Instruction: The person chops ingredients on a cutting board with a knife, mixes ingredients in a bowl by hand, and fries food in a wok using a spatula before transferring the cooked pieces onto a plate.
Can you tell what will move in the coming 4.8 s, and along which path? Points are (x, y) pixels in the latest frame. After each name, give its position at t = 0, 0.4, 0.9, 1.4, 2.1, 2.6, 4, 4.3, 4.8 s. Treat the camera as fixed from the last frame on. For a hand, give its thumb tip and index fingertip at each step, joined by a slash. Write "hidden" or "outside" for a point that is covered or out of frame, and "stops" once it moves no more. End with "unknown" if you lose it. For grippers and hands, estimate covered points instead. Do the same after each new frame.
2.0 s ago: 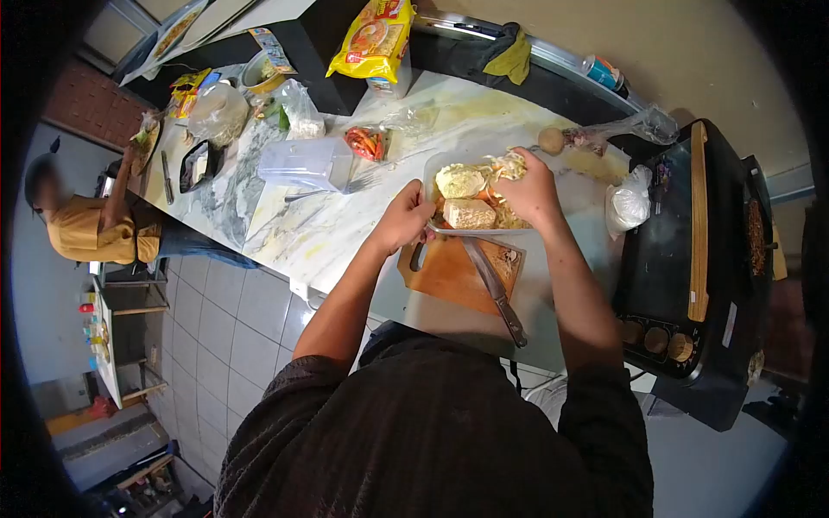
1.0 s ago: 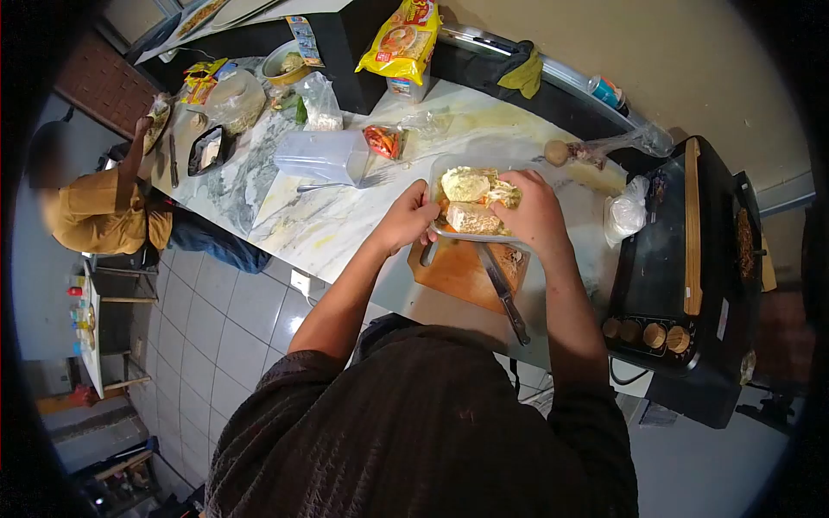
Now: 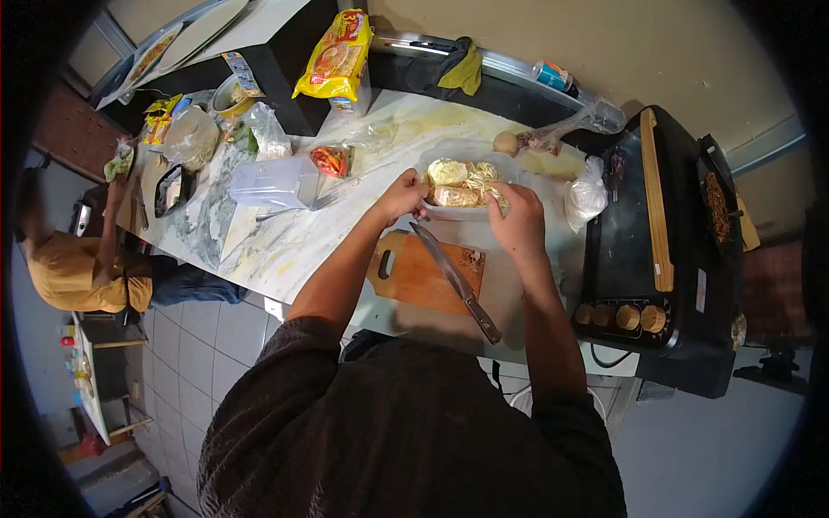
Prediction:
round white and yellow bowl: (234, 97) (234, 97) (236, 94) (227, 95) (244, 145) (411, 182) (364, 198) stops
left hand: (431, 188)/(422, 189) (241, 121)/(245, 127) (244, 105)/(248, 106) (225, 117)/(229, 118) (224, 192)/(235, 192) (368, 217)/(376, 217) (333, 228)/(342, 233) stops
right hand: (492, 197)/(498, 186) (480, 173)/(484, 165) (467, 172)/(475, 168) (463, 175)/(471, 171) (320, 146)/(317, 132) (383, 201)/(392, 155) (374, 166)/(373, 164) (374, 181)/(377, 171) (391, 156)/(394, 150)

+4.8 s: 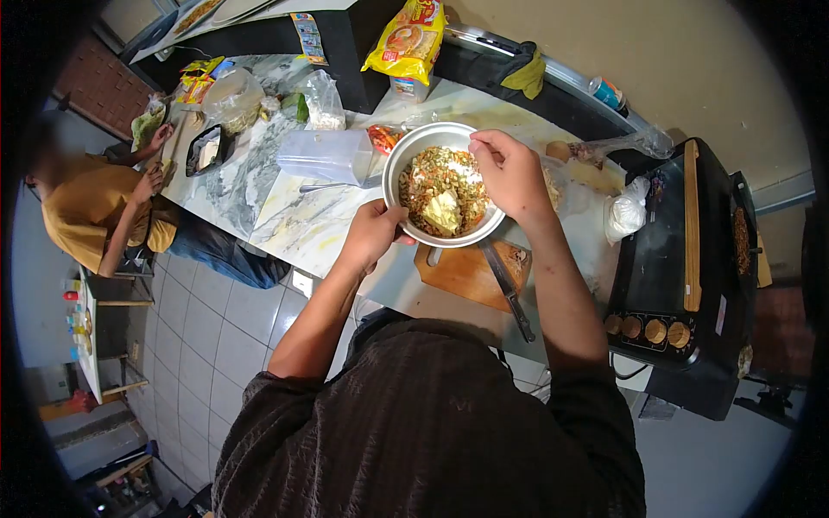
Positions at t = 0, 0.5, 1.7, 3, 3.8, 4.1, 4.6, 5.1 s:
round white and yellow bowl: (446, 184) (449, 176) (476, 86) (464, 94) stops
left hand: (403, 209)/(410, 216) (407, 201)/(414, 207) (448, 100)/(452, 105) (438, 104)/(444, 111) (442, 119)/(441, 128) (434, 140)/(432, 143) (407, 160)/(408, 161) (414, 169)/(406, 165)
right hand: (476, 145)/(476, 140) (488, 147)/(487, 140) (592, 252)/(590, 251) (582, 273)/(583, 269) (569, 282)/(570, 278) (563, 285)/(564, 281) (552, 282)/(553, 278) (558, 286)/(559, 281)

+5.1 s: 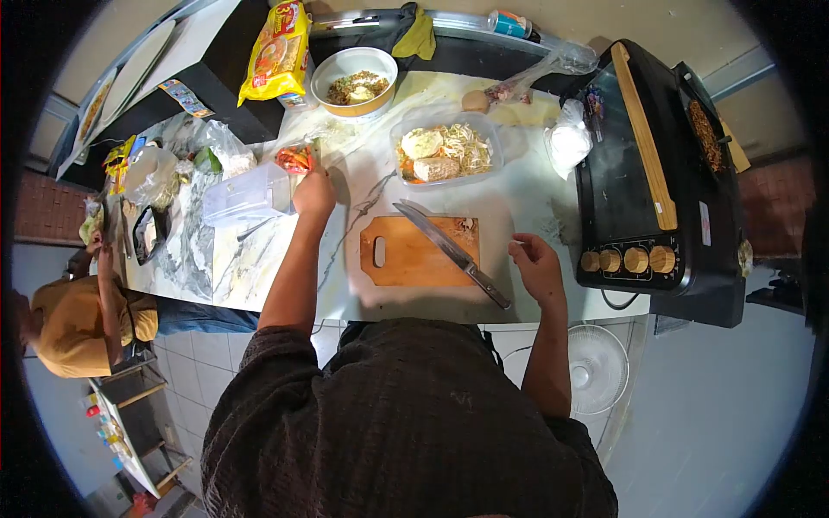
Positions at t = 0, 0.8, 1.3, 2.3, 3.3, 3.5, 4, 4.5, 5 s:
left hand: (331, 177)/(323, 176) (397, 235)/(398, 232) (360, 206)/(359, 164) (361, 242)/(364, 229) (458, 233)/(457, 226) (456, 234)/(453, 231) (454, 223)/(450, 219) (450, 234)/(449, 228) (433, 237)/(431, 232)
right hand: (512, 245)/(515, 238) (507, 249)/(508, 240) (521, 250)/(521, 239) (520, 263)/(519, 252) (515, 270)/(522, 261) (527, 275)/(533, 266) (525, 259)/(528, 248) (515, 257)/(516, 246) (505, 260)/(507, 249)

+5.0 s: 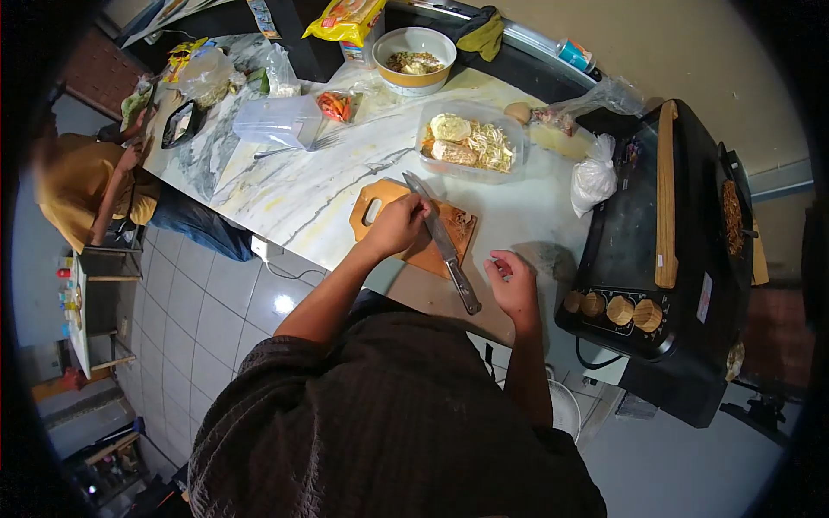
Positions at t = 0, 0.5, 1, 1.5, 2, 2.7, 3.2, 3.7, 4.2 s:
left hand: (426, 213)/(426, 209) (407, 202)/(404, 201) (409, 216)/(412, 211) (413, 213)/(409, 216) (414, 229)/(420, 224) (277, 148)/(315, 104) (376, 178)/(386, 179) (422, 209)/(421, 201) (462, 239)/(462, 226)
right hand: (488, 262)/(494, 254) (473, 256)/(481, 248) (473, 261)/(480, 253) (477, 258)/(485, 250) (480, 269)/(486, 263) (473, 278)/(481, 270) (476, 271)/(483, 262) (492, 279)/(499, 270) (514, 296)/(519, 287)

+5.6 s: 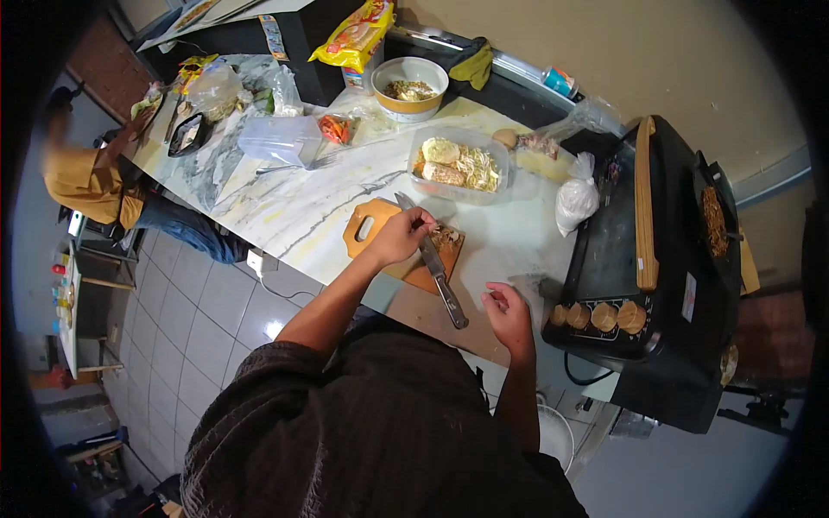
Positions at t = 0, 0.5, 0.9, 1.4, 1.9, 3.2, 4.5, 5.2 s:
left hand: (431, 225)/(430, 224) (444, 245)/(441, 242) (450, 272)/(445, 268) outside/(387, 517) outside (70, 373)/(72, 376) (53, 240)/(54, 242) (50, 234)/(51, 235)
right hand: (485, 295)/(489, 284) (482, 298)/(487, 289) (448, 363)/(452, 360) outside (150, 467)/(154, 474) (65, 336)/(65, 334) (64, 202)/(64, 196) (58, 193)/(61, 191)

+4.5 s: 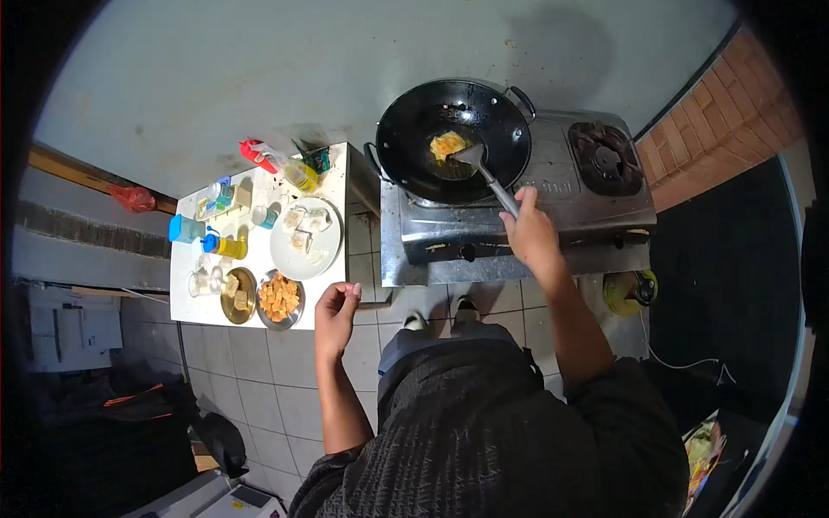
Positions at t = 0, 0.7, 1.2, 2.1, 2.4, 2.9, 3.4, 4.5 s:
slotted metal spatula: (490, 177) (481, 129) (474, 132) (485, 128) (470, 136) (462, 138) (481, 126) (461, 147)
golden battered fritter: (447, 145) (425, 137) (428, 142) (422, 143) (425, 146) (420, 156) (426, 151) (416, 150)
left hand: (357, 287)/(358, 292) (340, 202)/(340, 206) (331, 191)/(332, 194) (324, 192)/(325, 196) (325, 198)/(326, 201) (331, 198)/(332, 202) (333, 202)/(334, 205) (331, 194)/(332, 198)
right hand: (505, 216)/(522, 197) (496, 116)/(510, 124) (491, 114)/(508, 123) (500, 123)/(515, 131) (496, 122)/(510, 130) (492, 135)/(505, 142) (505, 125)/(516, 132) (489, 164)/(501, 163)

